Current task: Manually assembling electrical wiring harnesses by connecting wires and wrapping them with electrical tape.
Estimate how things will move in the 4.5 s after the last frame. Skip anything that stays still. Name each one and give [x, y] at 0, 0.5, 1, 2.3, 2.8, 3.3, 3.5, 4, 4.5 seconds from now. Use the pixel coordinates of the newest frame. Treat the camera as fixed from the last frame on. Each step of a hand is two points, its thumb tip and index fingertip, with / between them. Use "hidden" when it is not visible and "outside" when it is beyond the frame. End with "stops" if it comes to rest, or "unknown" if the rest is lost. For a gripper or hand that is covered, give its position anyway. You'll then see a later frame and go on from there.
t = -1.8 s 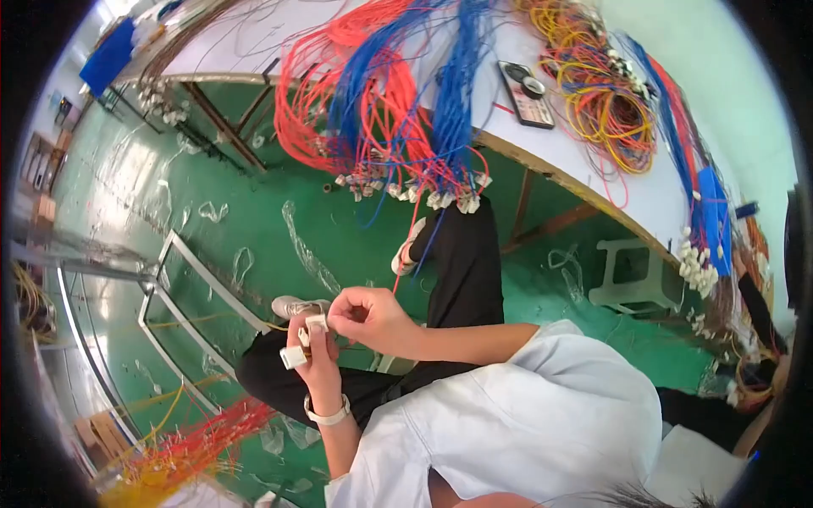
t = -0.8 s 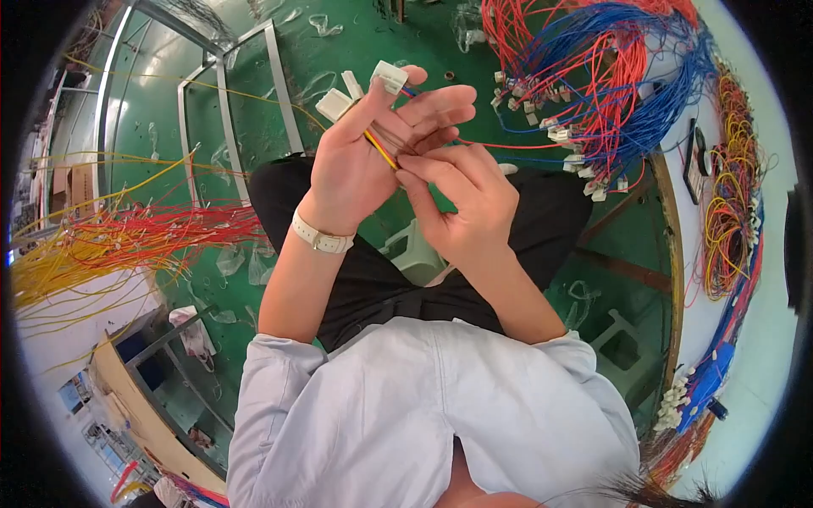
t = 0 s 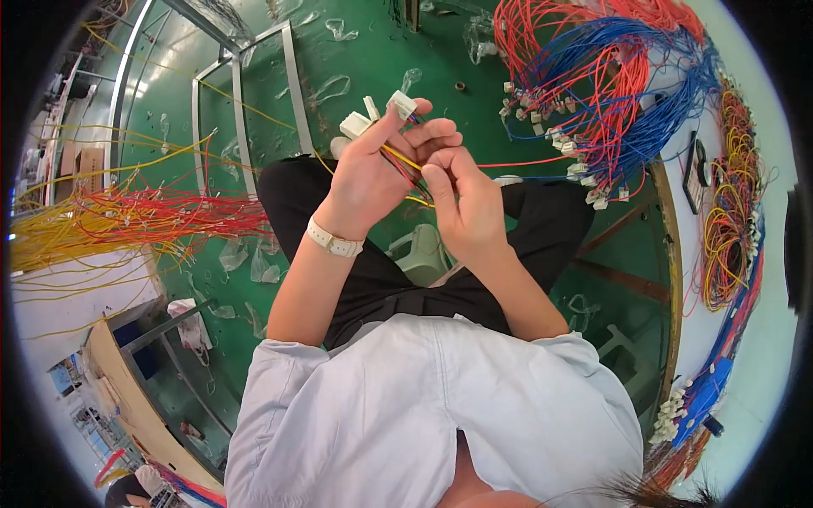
wire harness with white connectors: [401, 155] [395, 148] [405, 145] [485, 179] [352, 112] [418, 161] [419, 197] [460, 195] [449, 184]
left hand: [389, 108]/[430, 107] [377, 99]/[420, 94] [395, 92]/[434, 93] [473, 141]/[487, 160] [336, 81]/[359, 88] [414, 142]/[410, 141] [409, 146]/[428, 172] [442, 151]/[459, 176] [431, 161]/[438, 165]
right hand: [424, 173]/[432, 174] [405, 178]/[415, 165] [411, 204]/[417, 200] [620, 268]/[608, 270] [648, 265]/[644, 271] [593, 200]/[593, 196] [491, 191]/[486, 175] [493, 184]/[499, 184] [480, 188]/[488, 188]

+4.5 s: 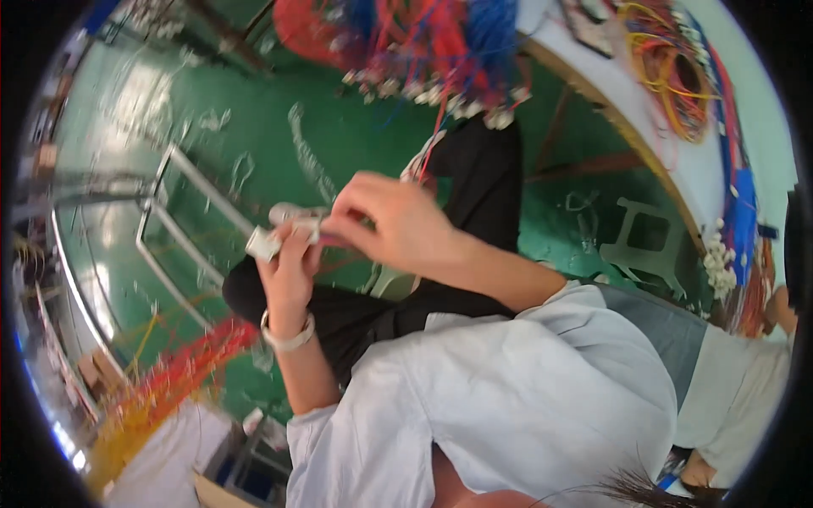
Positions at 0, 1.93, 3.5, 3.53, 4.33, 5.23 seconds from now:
wire harness with white connectors: [320, 237] [317, 202] [292, 230] [294, 230] [317, 233] [332, 224]
black electrical tape roll: [594, 9] [368, 238] [311, 267] [316, 267] [338, 260] [358, 254]
left hand: [298, 227]/[308, 222] [286, 198]/[321, 198] [267, 218]/[292, 225] [270, 218]/[295, 223] [297, 224]/[315, 237] [325, 218]/[323, 230]
right hand: [339, 226]/[348, 219] [412, 172]/[392, 156] [341, 271]/[337, 274] [342, 268]/[340, 271] [317, 209]/[320, 205] [325, 194]/[321, 180]

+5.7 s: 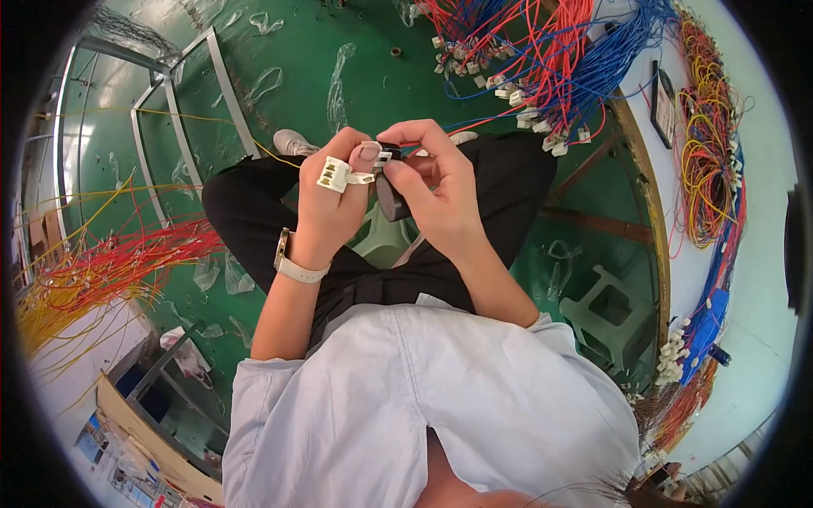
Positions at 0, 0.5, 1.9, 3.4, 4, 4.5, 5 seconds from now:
wire harness with white connectors: [386, 157] [387, 157] [422, 212] [411, 207] [391, 208] [384, 218] [384, 198]
black electrical tape roll: [391, 196] [408, 197] [431, 181] [427, 236] [416, 254] [430, 251] [398, 245]
left hand: [374, 144]/[371, 156] [391, 162]/[374, 173] [427, 230]/[405, 214] [375, 216]/[387, 200] [380, 219]/[380, 194] [366, 213]/[373, 224] [370, 194]/[376, 201]
right hand: [393, 165]/[392, 140] [398, 169]/[400, 139] [440, 175]/[413, 165] [436, 220]/[432, 203] [409, 245]/[397, 233] [409, 222]/[400, 222] [391, 215]/[388, 218]

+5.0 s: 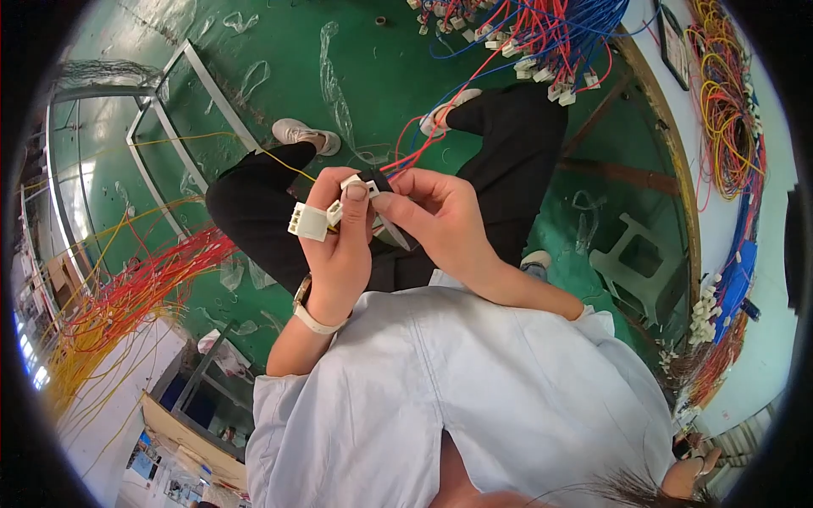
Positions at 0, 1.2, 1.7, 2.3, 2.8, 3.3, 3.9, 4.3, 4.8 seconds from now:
wire harness with white connectors: [372, 183] [395, 191] [385, 185] [379, 175] [374, 161] [372, 157] [388, 179] [392, 195] [386, 188]
black electrical tape roll: [395, 231] [381, 172] [364, 149] [387, 185] [388, 180] [388, 176] [382, 162] [392, 175] [401, 178]
left hand: [356, 182]/[365, 187] [385, 212]/[372, 208] [389, 205]/[369, 190] [366, 190]/[369, 165] [364, 168]/[362, 166] [358, 154]/[371, 167] [377, 179]/[385, 194] [381, 202]/[387, 203] [366, 183]/[374, 197]
right hand: [382, 201]/[382, 203] [385, 177]/[378, 166] [362, 141]/[351, 156] [384, 188]/[375, 153] [389, 173]/[387, 180] [395, 172]/[392, 155] [403, 165]/[383, 155] [400, 160]/[384, 159] [403, 198]/[391, 157]

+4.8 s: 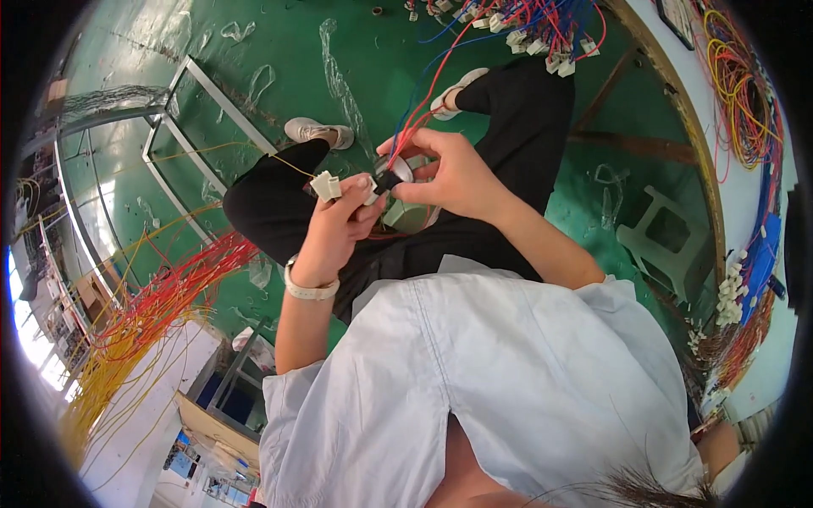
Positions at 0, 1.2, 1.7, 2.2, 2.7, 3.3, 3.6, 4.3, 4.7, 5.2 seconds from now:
wire harness with white connectors: [384, 182] [379, 183] [385, 191] [380, 206] [379, 219] [386, 204] [405, 224] [399, 220] [373, 234] [378, 227]
black electrical tape roll: [398, 170] [367, 139] [414, 164] [402, 212] [368, 170] [406, 206] [437, 189] [420, 176] [390, 207] [371, 182]
left hand: [364, 179]/[373, 192] [356, 182]/[370, 189] [354, 193]/[370, 199] [346, 204]/[356, 216] [345, 235]/[356, 253] [381, 224]/[374, 205] [400, 239]/[399, 235] [386, 230]/[397, 232] [367, 219]/[376, 224] [371, 244]/[378, 251]
right hand: [402, 190]/[386, 150] [394, 170]/[372, 129] [405, 202]/[383, 157] [425, 220]/[391, 201] [387, 182]/[355, 161] [401, 223]/[379, 186] [431, 216]/[403, 184] [416, 208]/[389, 162] [392, 197]/[384, 181] [390, 194]/[364, 156]

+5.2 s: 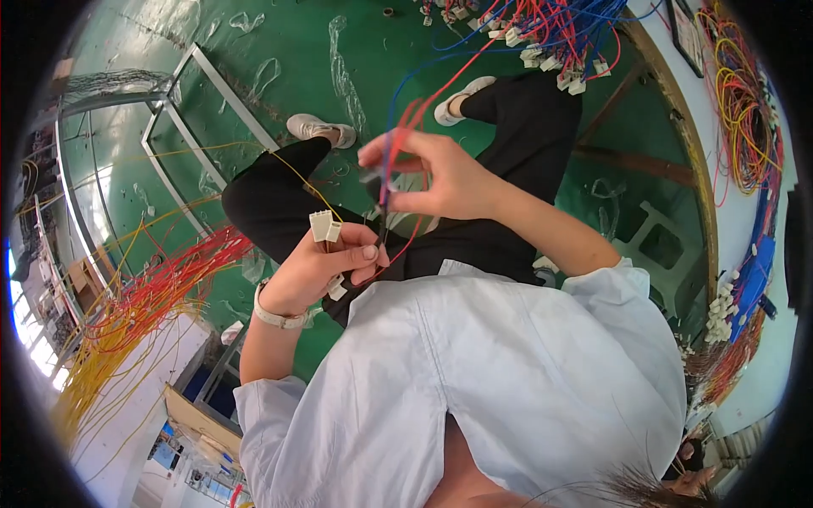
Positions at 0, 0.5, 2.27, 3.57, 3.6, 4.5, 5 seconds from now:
wire harness with white connectors: [382, 234] [371, 215] [389, 223] [381, 210] [376, 208] [367, 222] [369, 216]
black electrical tape roll: [377, 188] [410, 211] [412, 170] [389, 160] [376, 155] [332, 179] [355, 162]
left hand: [375, 250]/[381, 258] [355, 223]/[354, 220] [376, 233]/[390, 244] [370, 211]/[381, 232] [366, 211]/[378, 233] [355, 244]/[360, 261] [361, 213]/[380, 218]
right hand: [396, 201]/[372, 162] [408, 197]/[386, 179] [405, 205]/[373, 159] [401, 188]/[378, 140] [391, 181]/[375, 127] [375, 190]/[346, 153] [383, 178]/[358, 148]

